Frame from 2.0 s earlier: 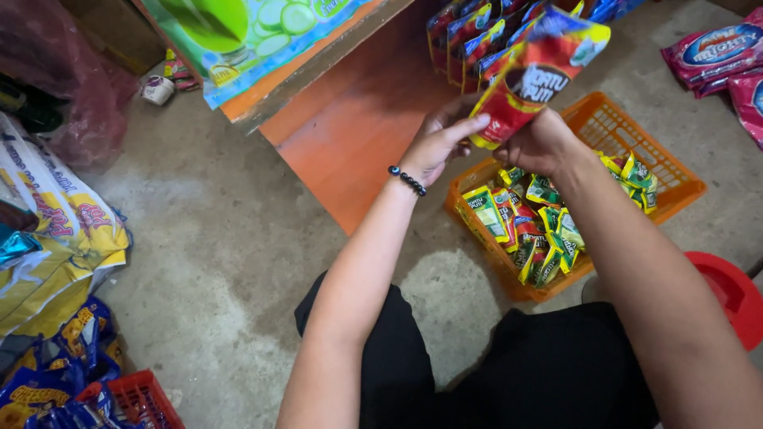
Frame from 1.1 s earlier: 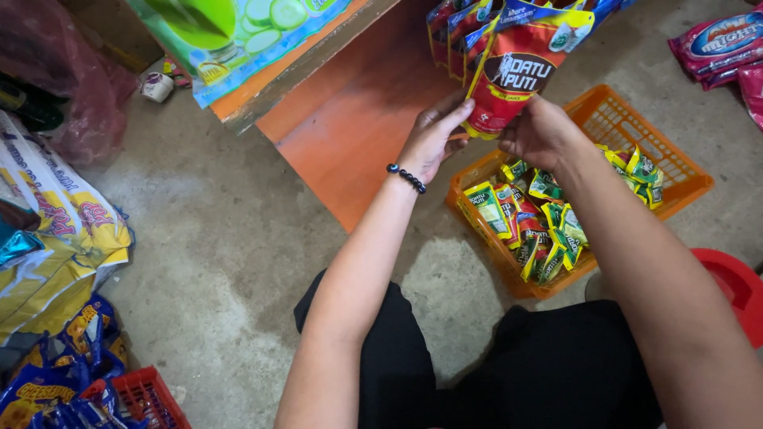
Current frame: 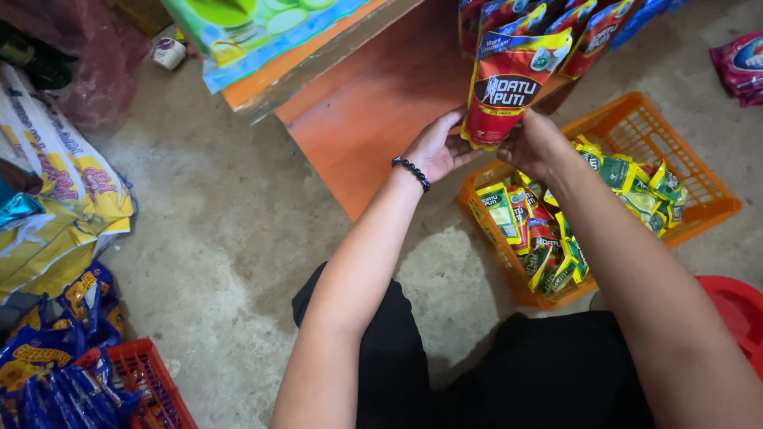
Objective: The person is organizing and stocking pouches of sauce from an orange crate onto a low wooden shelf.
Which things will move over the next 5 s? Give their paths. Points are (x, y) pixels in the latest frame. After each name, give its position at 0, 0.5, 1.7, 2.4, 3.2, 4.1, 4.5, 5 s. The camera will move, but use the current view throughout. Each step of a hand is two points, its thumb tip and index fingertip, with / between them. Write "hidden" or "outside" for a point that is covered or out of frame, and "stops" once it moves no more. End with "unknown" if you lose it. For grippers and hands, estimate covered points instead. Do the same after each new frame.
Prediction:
red Datu Puti sauce pouch: (510, 88) (520, 99) (529, 103) (475, 133) (469, 144) (429, 106) (425, 75) (429, 103)
left hand: (462, 109)/(472, 110) (475, 119)/(483, 123) (504, 137)/(503, 108) (468, 126)/(469, 127) (457, 131)/(455, 129) (408, 75)/(416, 73) (415, 53)/(413, 39) (435, 81)/(437, 78)
right hand: (510, 102)/(494, 114) (522, 109)/(504, 121) (553, 79)/(563, 71) (476, 131)/(479, 141) (480, 135)/(486, 145) (469, 126)/(479, 96) (459, 131)/(447, 124) (471, 135)/(462, 107)

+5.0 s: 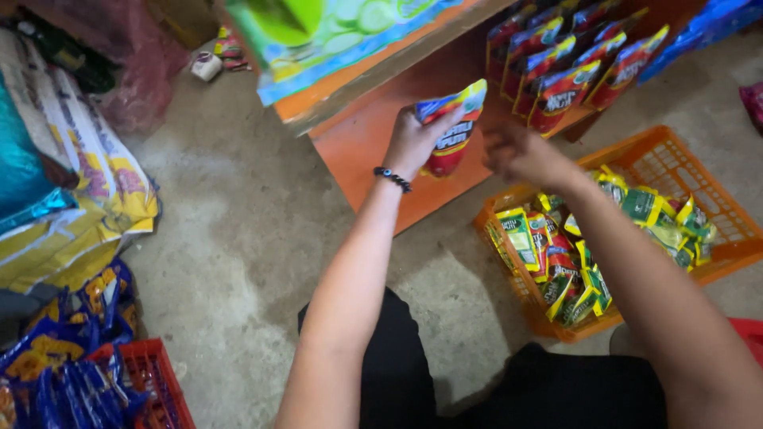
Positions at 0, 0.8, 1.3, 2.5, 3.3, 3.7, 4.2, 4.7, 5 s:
red Datu Puti sauce pouch: (451, 131) (411, 165) (423, 162) (431, 163) (412, 170) (422, 161) (470, 137) (477, 144) (471, 140)
left hand: (458, 110)/(460, 107) (421, 151)/(416, 141) (423, 138)/(425, 134) (420, 158)/(422, 132) (407, 196)/(405, 181) (419, 187)/(414, 175) (468, 154)/(466, 148) (467, 170)/(462, 160) (468, 166)/(459, 159)
right hand: (492, 162)/(483, 134) (423, 177)/(429, 159) (439, 151)/(440, 134) (434, 158)/(445, 140) (427, 192)/(434, 172) (433, 182)/(438, 164) (482, 152)/(482, 150) (484, 167)/(487, 149) (486, 166)/(491, 142)

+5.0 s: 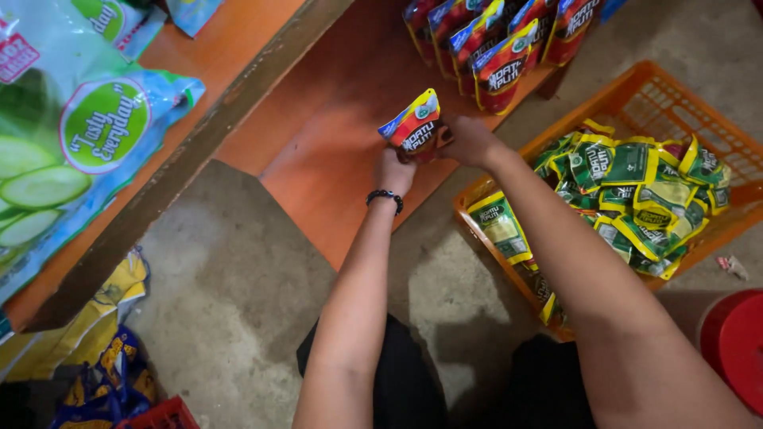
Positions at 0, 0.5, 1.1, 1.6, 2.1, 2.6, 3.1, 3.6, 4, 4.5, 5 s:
red Datu Puti sauce pouch: (415, 129) (414, 130) (411, 130) (412, 129) (411, 128) (411, 127) (409, 113) (406, 76) (402, 58) (399, 51) (402, 48)
left hand: (419, 158)/(409, 151) (416, 157)/(408, 147) (420, 156)/(407, 147) (422, 156)/(407, 147) (422, 156)/(407, 147) (419, 154)/(405, 143) (413, 147)/(406, 143) (407, 120)/(399, 120) (403, 111)/(395, 108) (404, 106)/(395, 100) (401, 98)/(392, 97)
right hand: (435, 157)/(436, 126) (429, 157)/(438, 123) (426, 157)/(438, 119) (430, 156)/(439, 121) (429, 155)/(438, 120) (428, 154)/(437, 119) (423, 137)/(429, 110) (420, 123)/(425, 110) (413, 118)/(415, 91) (410, 117)/(422, 77) (409, 121)/(420, 80)

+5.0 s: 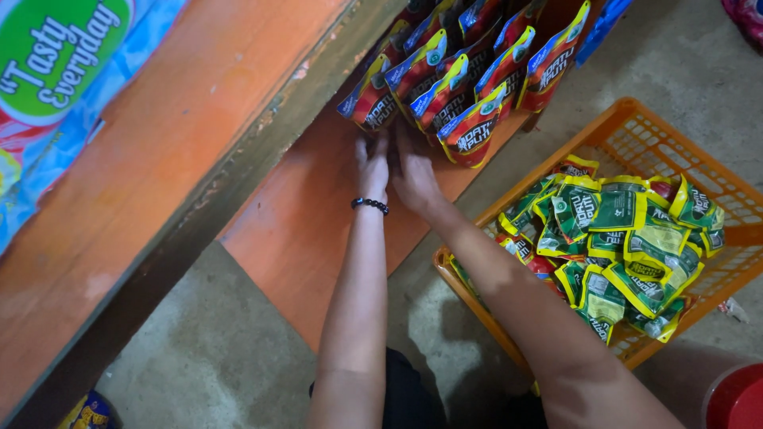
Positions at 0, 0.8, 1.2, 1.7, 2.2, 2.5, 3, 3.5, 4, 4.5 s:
red Datu Puti sauce pouch: (372, 101) (371, 100) (397, 105) stops
red Datu Puti sauce pouch: (542, 269) (542, 269) (542, 269) (542, 269) (542, 269) (549, 265) (542, 267) (542, 259) (510, 229) (508, 231)
left hand: (382, 131)/(374, 128) (386, 137)/(375, 124) (381, 141)/(352, 126) (407, 173)/(383, 133) (535, 254)/(523, 227) (534, 265)/(523, 240) (555, 273)/(529, 243) (555, 262)/(535, 240) (515, 242)/(515, 227) (510, 237)/(510, 223)
right hand: (393, 157)/(401, 114) (396, 157)/(402, 115) (406, 165)/(404, 126) (503, 188)/(495, 168) (560, 214)/(555, 195) (539, 251)/(536, 241) (549, 268)/(539, 259) (536, 249)/(530, 238) (529, 206)/(541, 180) (524, 271)/(506, 219)

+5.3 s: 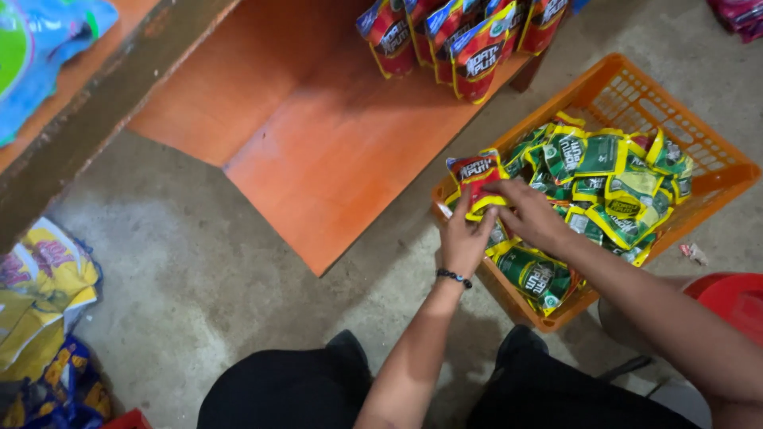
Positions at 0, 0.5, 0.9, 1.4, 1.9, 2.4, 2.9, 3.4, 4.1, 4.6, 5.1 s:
red Datu Puti sauce pouch: (478, 182) (473, 182) (470, 182) (468, 199) (470, 224) (470, 227) (437, 221) (426, 215) (380, 149) (369, 156) (371, 156)
left hand: (494, 210)/(473, 185) (463, 205)/(461, 189) (468, 203)/(459, 190) (445, 207)/(468, 207) (471, 227)/(459, 198) (468, 228)/(464, 211) (435, 214)/(435, 201) (419, 207)/(420, 193) (365, 158)/(373, 152) (350, 160)/(351, 153) (372, 180)/(341, 162)
right hand: (494, 208)/(489, 189) (502, 194)/(497, 172) (479, 198)/(489, 178) (499, 216)/(492, 193) (496, 189)/(492, 194) (492, 188)/(487, 189) (459, 225)/(454, 212) (453, 214)/(443, 209) (394, 179)/(385, 146) (386, 170)/(385, 134) (392, 177)/(392, 146)

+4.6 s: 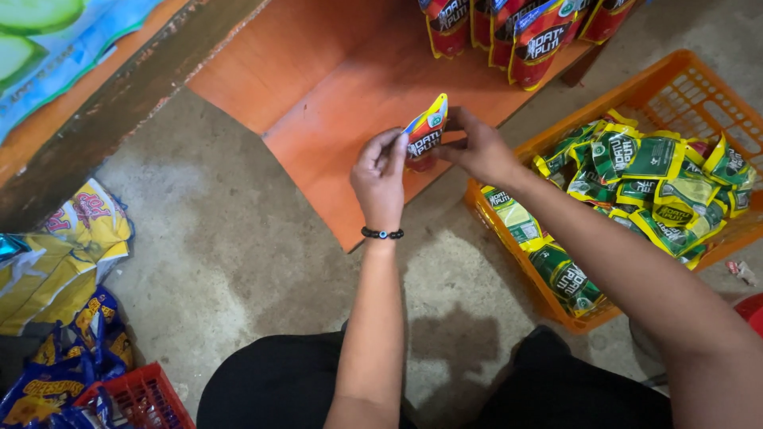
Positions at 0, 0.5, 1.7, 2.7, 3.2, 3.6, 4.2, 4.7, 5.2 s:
red Datu Puti sauce pouch: (423, 136) (422, 136) (421, 130) (449, 75) (449, 53) (455, 44) (463, 41) (456, 32) (457, 32)
left hand: (400, 138)/(401, 131) (418, 161)/(388, 140) (420, 159)/(408, 147) (445, 107)/(430, 101) (450, 85)/(440, 86) (455, 74)/(445, 80) (460, 68)/(446, 69) (461, 58)/(443, 57) (457, 76)/(415, 62)
right hand: (434, 152)/(437, 114) (437, 161)/(440, 127) (438, 168)/(445, 134) (456, 123)/(472, 80) (459, 103)/(474, 61) (462, 102)/(473, 56) (468, 98)/(485, 46) (462, 99)/(477, 42) (477, 117)/(479, 86)

